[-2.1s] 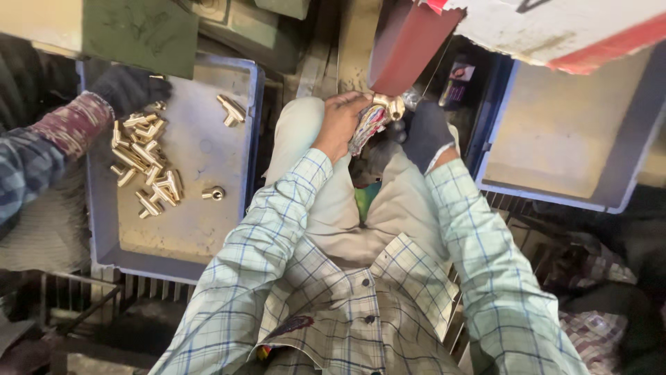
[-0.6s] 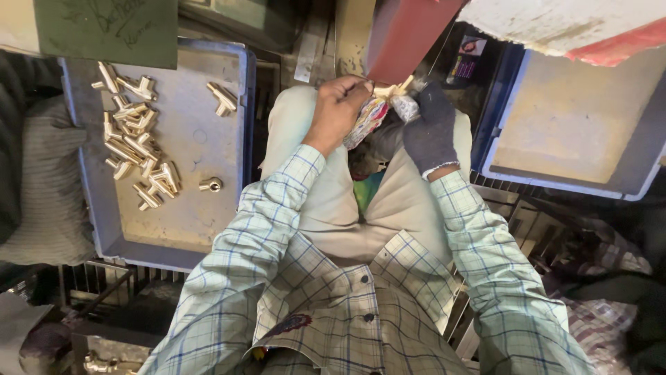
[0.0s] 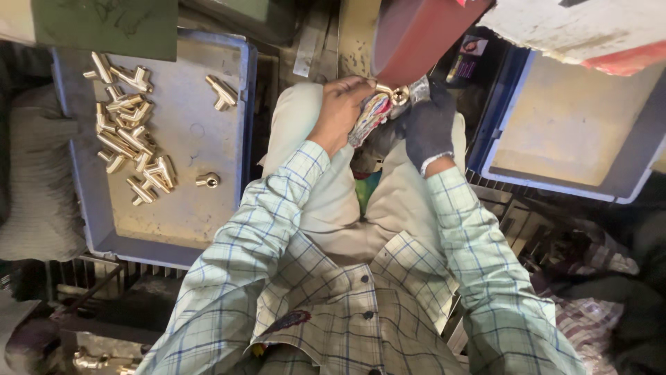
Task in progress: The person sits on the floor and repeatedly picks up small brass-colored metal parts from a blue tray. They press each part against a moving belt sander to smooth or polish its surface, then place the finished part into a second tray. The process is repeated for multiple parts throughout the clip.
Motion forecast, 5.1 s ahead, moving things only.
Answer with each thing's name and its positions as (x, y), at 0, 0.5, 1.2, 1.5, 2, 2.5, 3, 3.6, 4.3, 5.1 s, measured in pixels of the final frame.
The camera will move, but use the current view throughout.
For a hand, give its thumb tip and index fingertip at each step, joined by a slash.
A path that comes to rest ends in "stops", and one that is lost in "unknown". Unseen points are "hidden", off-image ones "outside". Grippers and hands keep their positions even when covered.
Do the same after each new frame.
brass tee fitting: (393, 94) (403, 108) (419, 163) (408, 152) (395, 86) (391, 98) (401, 87) (418, 169) (398, 166) (410, 156)
multicolored cloth rag: (369, 118) (371, 147) (355, 198) (378, 196) (372, 123) (370, 123) (372, 128) (363, 189) (362, 182) (353, 172)
left hand: (373, 84)/(380, 89) (377, 116)/(377, 112) (346, 171)/(363, 169) (381, 165)/(385, 155) (374, 91)/(376, 91) (374, 89)/(379, 91) (377, 92)/(381, 89) (352, 160)/(373, 157) (380, 194)/(370, 158) (354, 157)/(350, 137)
right hand: (416, 91)/(406, 93) (429, 98)/(408, 110) (433, 184)/(447, 166) (426, 182)/(436, 149) (404, 105)/(418, 79) (412, 91)/(418, 66) (421, 87)/(401, 98) (409, 194)/(431, 172) (407, 202)/(413, 161) (432, 185)/(408, 159)

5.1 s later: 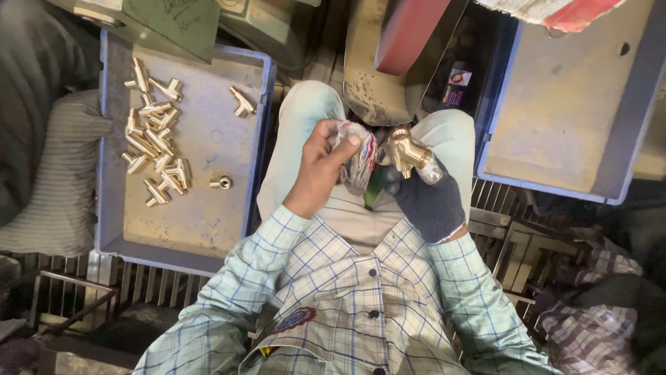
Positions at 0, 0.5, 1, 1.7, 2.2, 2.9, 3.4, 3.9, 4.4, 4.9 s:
brass tee fitting: (408, 153) (396, 145) (376, 151) (223, 119) (195, 164) stops
brass tee fitting: hidden hidden hidden hidden hidden (558, 120) (558, 120) (544, 102) (524, 138) (462, 145)
multicolored cloth rag: (356, 156) (362, 162) (351, 147) (238, 142) (348, 123) (373, 146) (381, 147) (381, 139) (382, 135) (388, 148)
left hand: (357, 140)/(353, 125) (364, 152)/(365, 131) (375, 165)/(362, 128) (213, 131)/(219, 125) (338, 100)/(354, 98) (375, 120)/(379, 122) (385, 125)/(389, 126) (385, 119)/(387, 120) (371, 109)/(390, 116) (378, 120)/(397, 124)
right hand: (429, 161)/(406, 142) (398, 159)/(413, 135) (384, 170)/(397, 140) (369, 179)/(370, 158) (397, 145)/(379, 136) (447, 142)/(430, 123) (530, 122)/(524, 111) (521, 118)/(543, 99) (501, 147)/(509, 132) (455, 159)/(459, 122)

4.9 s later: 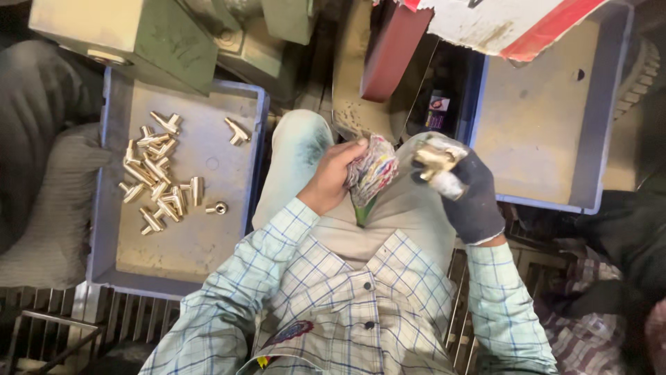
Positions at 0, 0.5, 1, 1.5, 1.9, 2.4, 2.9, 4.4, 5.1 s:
brass tee fitting: (435, 161) (382, 158) (377, 118) (371, 115) (372, 121) (382, 150) (383, 130) (373, 113) (394, 162)
multicolored cloth rag: (371, 169) (357, 184) (357, 144) (357, 137) (353, 141) (356, 162) (358, 153) (357, 138) (358, 178)
left hand: (360, 143)/(379, 146) (361, 155)/(372, 154) (358, 117)/(360, 125) (356, 112)/(360, 115) (354, 113)/(358, 117) (364, 148)/(363, 135) (360, 125)/(366, 130) (355, 113)/(361, 118) (363, 169)/(362, 152)
right hand: (430, 175)/(432, 141) (388, 168)/(401, 143) (383, 129)/(390, 109) (383, 119)/(388, 109) (395, 127)/(385, 114) (406, 154)/(393, 138) (396, 143)/(397, 115) (385, 135)/(385, 130) (385, 186)/(407, 128)

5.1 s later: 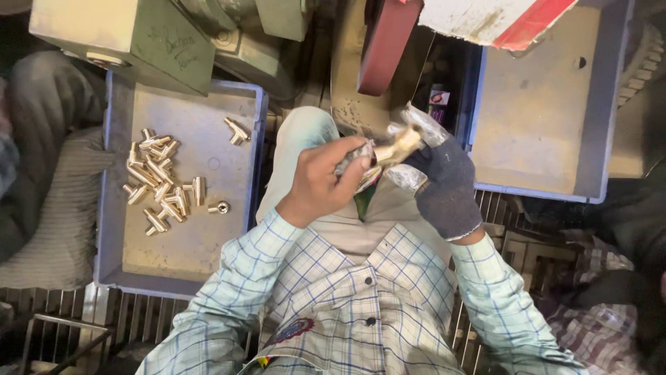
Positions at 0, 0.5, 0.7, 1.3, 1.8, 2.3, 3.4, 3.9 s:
brass tee fitting: (398, 148) (415, 167) (406, 163) (393, 133) (380, 103) (373, 107) (387, 131) (373, 101)
multicolored cloth rag: (361, 167) (335, 171) (349, 178) (362, 157) (358, 133) (356, 129) (364, 155) (359, 129)
left hand: (366, 157)/(364, 140) (319, 142)/(338, 141) (333, 153)/(350, 149) (362, 130)/(366, 128) (359, 103)/(361, 104) (356, 102)/(360, 104) (363, 129)/(367, 127) (357, 100)/(360, 103)
right hand: (389, 173)/(409, 113) (407, 166)/(421, 144) (413, 160)/(416, 137) (394, 142)/(406, 111) (386, 108)/(389, 84) (395, 105)/(385, 102) (396, 141)/(402, 116) (386, 104)/(389, 92)

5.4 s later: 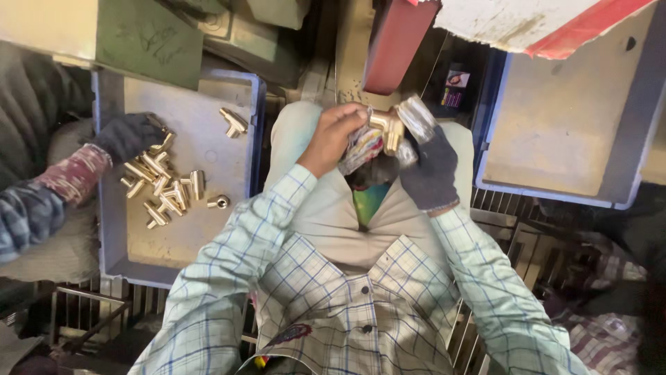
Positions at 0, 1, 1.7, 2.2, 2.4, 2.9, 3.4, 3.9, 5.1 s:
brass tee fitting: (387, 128) (381, 108) (399, 157) (384, 172) (352, 155) (211, 119) (197, 140) stops
multicolored cloth rag: (361, 149) (359, 126) (351, 176) (338, 170) (312, 180) (233, 149) (385, 184) stops
left hand: (361, 117)/(370, 123) (360, 97)/(367, 101) (350, 147)/(360, 143) (357, 176)/(349, 164) (321, 153)/(319, 152) (210, 136)/(221, 132) (390, 167)/(396, 163) (396, 162)/(391, 162) (393, 165)/(387, 162)
right hand: (398, 139)/(404, 110) (398, 116)/(399, 96) (425, 131)/(383, 135) (382, 141)/(363, 172) (384, 139)/(358, 161) (388, 140)/(363, 148) (382, 162)/(371, 160) (380, 168)/(378, 162) (379, 168)/(378, 161)

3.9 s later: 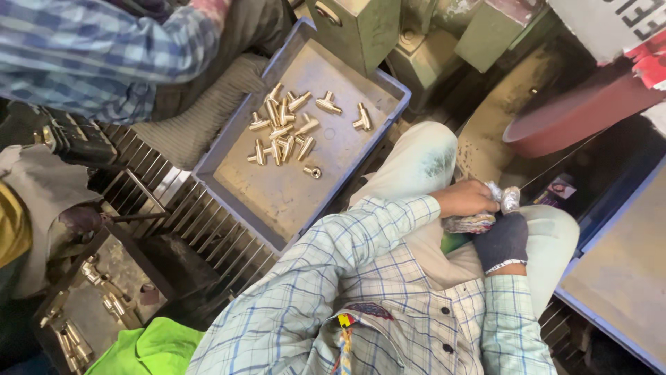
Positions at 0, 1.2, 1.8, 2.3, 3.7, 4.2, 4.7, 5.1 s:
brass tee fitting: hidden hidden (647, 292) (647, 292) (627, 267) outside (561, 228) (529, 209)
multicolored cloth rag: (469, 223) (462, 224) (455, 212) (456, 217) (470, 222) (468, 189) (474, 198) (481, 214)
left hand: (497, 210)/(487, 208) (488, 212)/(480, 206) (479, 201)/(475, 199) (479, 205)/(477, 208) (487, 212)/(482, 212) (484, 168)/(489, 183) (479, 170)/(490, 182) (497, 187)/(506, 193)
right hand: (482, 205)/(480, 200) (475, 206)/(476, 200) (475, 206)/(467, 200) (511, 199)/(495, 197) (602, 274)/(615, 258) outside (549, 234)/(559, 217) (521, 219)/(557, 197)

